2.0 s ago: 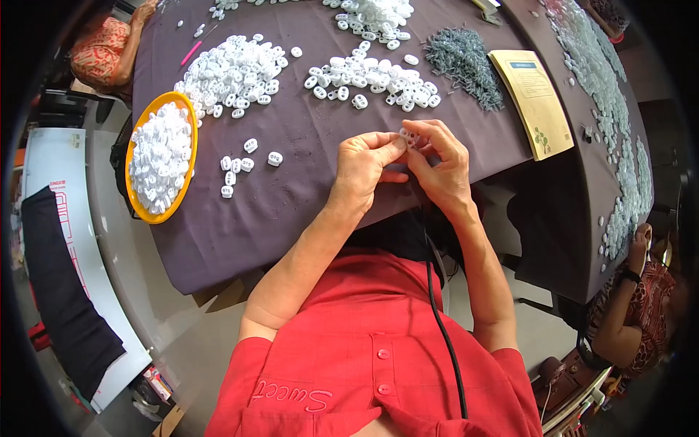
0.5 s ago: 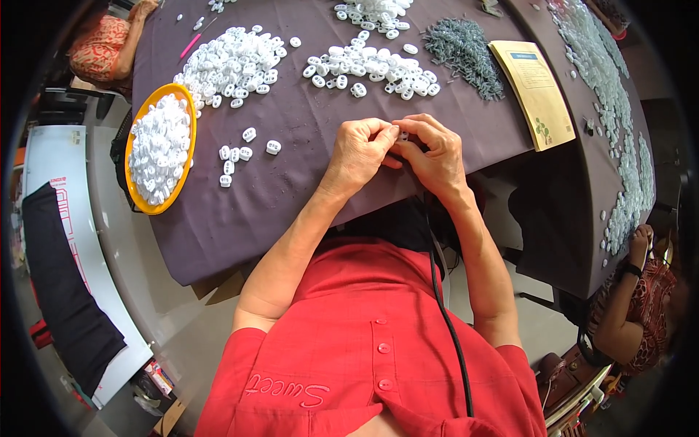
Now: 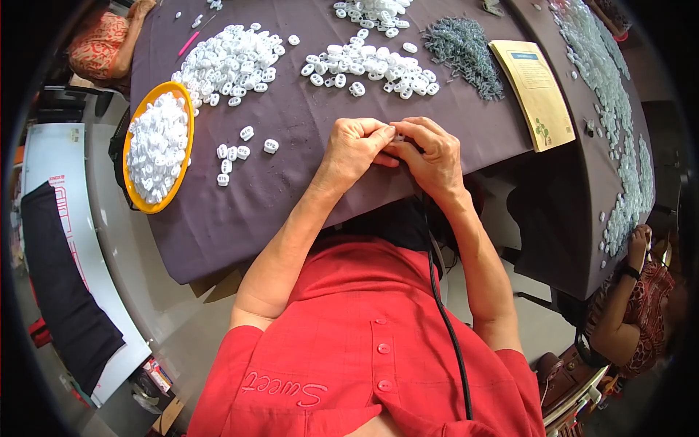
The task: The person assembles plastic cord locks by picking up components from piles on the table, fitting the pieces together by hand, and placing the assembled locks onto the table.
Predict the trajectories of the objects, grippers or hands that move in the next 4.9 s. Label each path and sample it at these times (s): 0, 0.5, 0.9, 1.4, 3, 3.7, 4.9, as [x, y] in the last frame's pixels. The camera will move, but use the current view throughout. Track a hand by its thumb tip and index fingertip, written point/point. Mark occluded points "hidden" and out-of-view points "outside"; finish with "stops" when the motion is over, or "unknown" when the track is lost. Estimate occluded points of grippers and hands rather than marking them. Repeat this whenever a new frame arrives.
white plastic cord lock: [398, 137] [398, 132] [394, 139] [317, 128] [280, 147] stops
left hand: [392, 128]/[399, 136] [390, 126]/[398, 132] [384, 127]/[394, 137] [308, 124]/[315, 133] [387, 99]/[385, 95] [378, 124]/[383, 122] [382, 134]/[387, 131]
right hand: [396, 142]/[398, 127] [397, 138]/[396, 119] [405, 142]/[399, 123] [457, 80]/[457, 77] [451, 107]/[449, 102] [392, 130]/[390, 124] [395, 139]/[394, 125]

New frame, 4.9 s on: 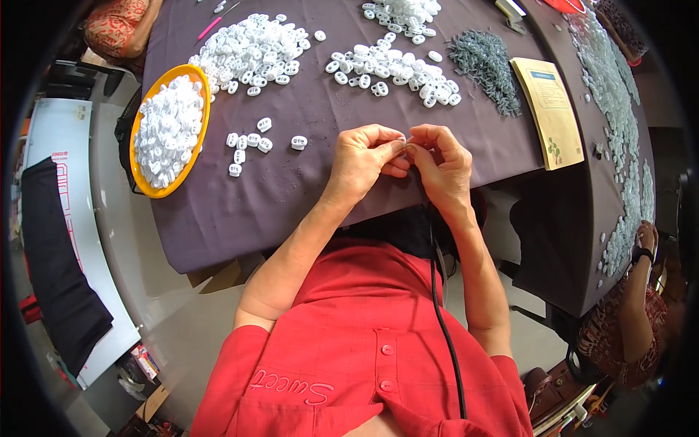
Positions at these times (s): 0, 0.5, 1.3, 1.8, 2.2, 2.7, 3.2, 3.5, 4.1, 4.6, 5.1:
white cord lock body: [403, 140] [402, 140] [380, 126] [385, 131] [381, 131] [382, 130] [380, 130] [378, 131] [413, 123] stops
white oval cord lock shell: hidden hidden hidden hidden [399, 97] [399, 97] [399, 97] [411, 104] [435, 121] [431, 123] [424, 126]
small grey spring clip: [408, 140] [408, 138] [389, 129] [394, 132] [390, 134] [391, 132] [388, 132] [386, 132] [422, 124] [419, 125] hidden
left hand: [401, 139]/[406, 137] [400, 138]/[406, 137] [381, 128]/[386, 127] stops
right hand: [414, 146]/[414, 131] [414, 146]/[415, 133] [414, 131]/[409, 124] [413, 89]/[405, 79] [429, 94]/[427, 83] [421, 94]/[417, 82] [418, 99]/[412, 89] [408, 103]/[403, 94] [440, 124]/[436, 114] [435, 126]/[432, 114] [428, 128]/[426, 118]

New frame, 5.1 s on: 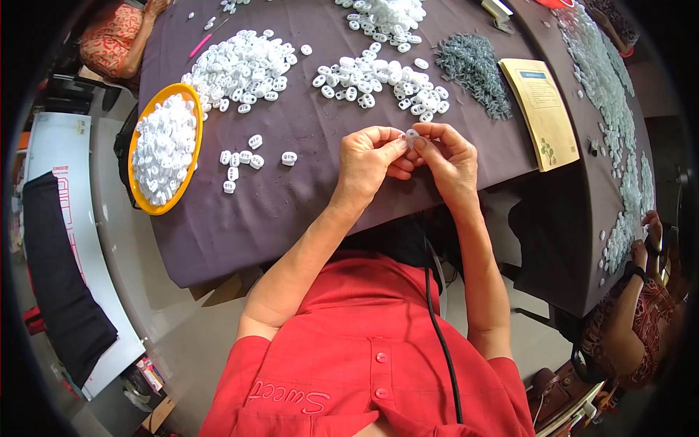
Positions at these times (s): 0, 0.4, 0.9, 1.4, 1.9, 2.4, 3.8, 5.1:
white oval cord lock shell: [412, 135] [412, 132] [413, 128] [408, 132] [407, 135] [413, 141] [410, 148] [407, 150]
right hand: [417, 137]/[415, 128] [416, 138]/[413, 126] [413, 136]/[413, 121] [413, 139]/[411, 124] [415, 145]/[407, 128] [412, 150]/[411, 127] stops

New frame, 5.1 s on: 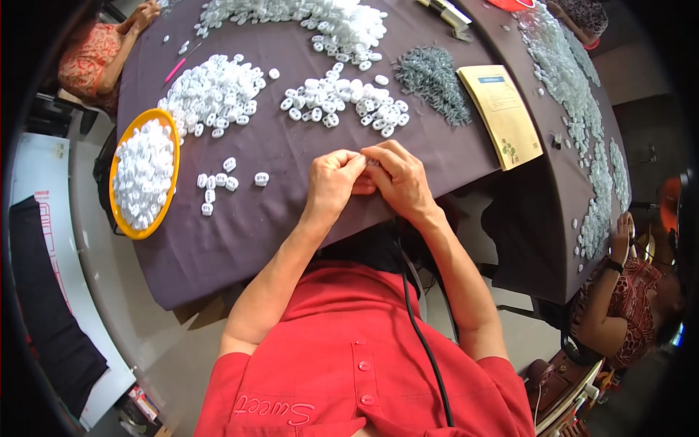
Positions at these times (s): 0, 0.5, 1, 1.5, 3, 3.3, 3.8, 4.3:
white cord lock body: [370, 163] [371, 159] [322, 174] hidden [272, 181] stops
white oval cord lock shell: [371, 163] [371, 160] [324, 174] hidden hidden hidden hidden hidden
left hand: [361, 155]/[370, 161] [363, 156]/[370, 161] [318, 167]/[323, 175] [291, 156]/[287, 160] [359, 157]/[366, 159] stops
right hand: [373, 165]/[367, 150] [424, 113]/[426, 106] [428, 121]/[429, 121] [417, 139]/[418, 136] [376, 159]/[370, 155] [375, 161]/[371, 153] [372, 165]/[370, 156] [372, 167]/[371, 153]

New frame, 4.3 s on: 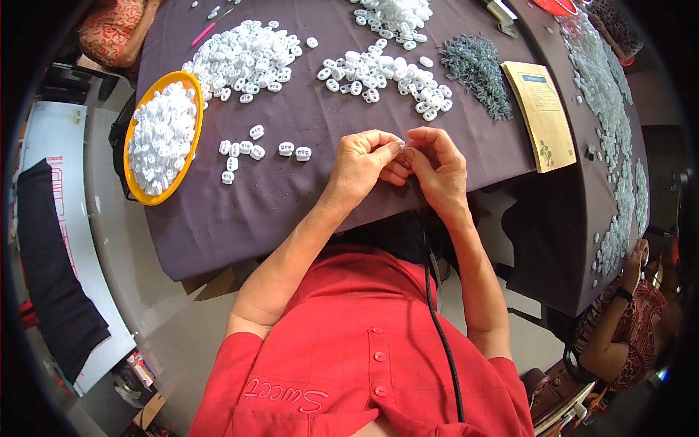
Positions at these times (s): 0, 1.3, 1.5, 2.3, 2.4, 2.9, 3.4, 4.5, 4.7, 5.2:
white cord lock body: [401, 144] [397, 138] [401, 137] [422, 139] [423, 138] stops
small grey spring clip: [405, 149] [404, 142] [409, 139] [428, 138] [429, 139] hidden hidden hidden hidden hidden
left hand: [400, 142]/[407, 144] [398, 139]/[400, 140] [402, 136]/[404, 137] [421, 137]/[423, 136] [423, 137]/[424, 136] [426, 141]/[429, 140] [426, 141]/[429, 143] [429, 139]/[433, 140] [430, 142]/[432, 140] [425, 135]/[432, 138]
right hand: [411, 150]/[411, 136] [432, 118]/[439, 112] [446, 129]/[442, 118] [447, 141]/[446, 126] [446, 142]/[444, 130] [440, 141]/[441, 130] [439, 143]/[439, 132] [437, 144]/[436, 134] stops

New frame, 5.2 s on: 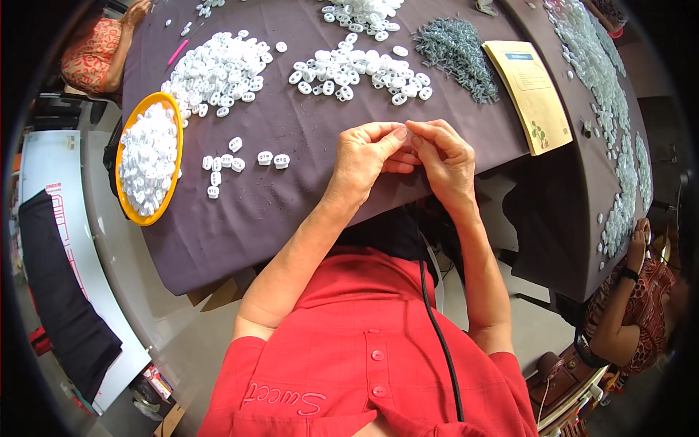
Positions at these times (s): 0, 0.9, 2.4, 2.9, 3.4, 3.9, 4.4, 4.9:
white oval cord lock shell: [415, 132] [415, 134] [414, 142] stops
left hand: [403, 128]/[412, 130] [405, 128]/[414, 131] [407, 134]/[413, 137] [406, 136]/[413, 141] [403, 134]/[411, 142] stops

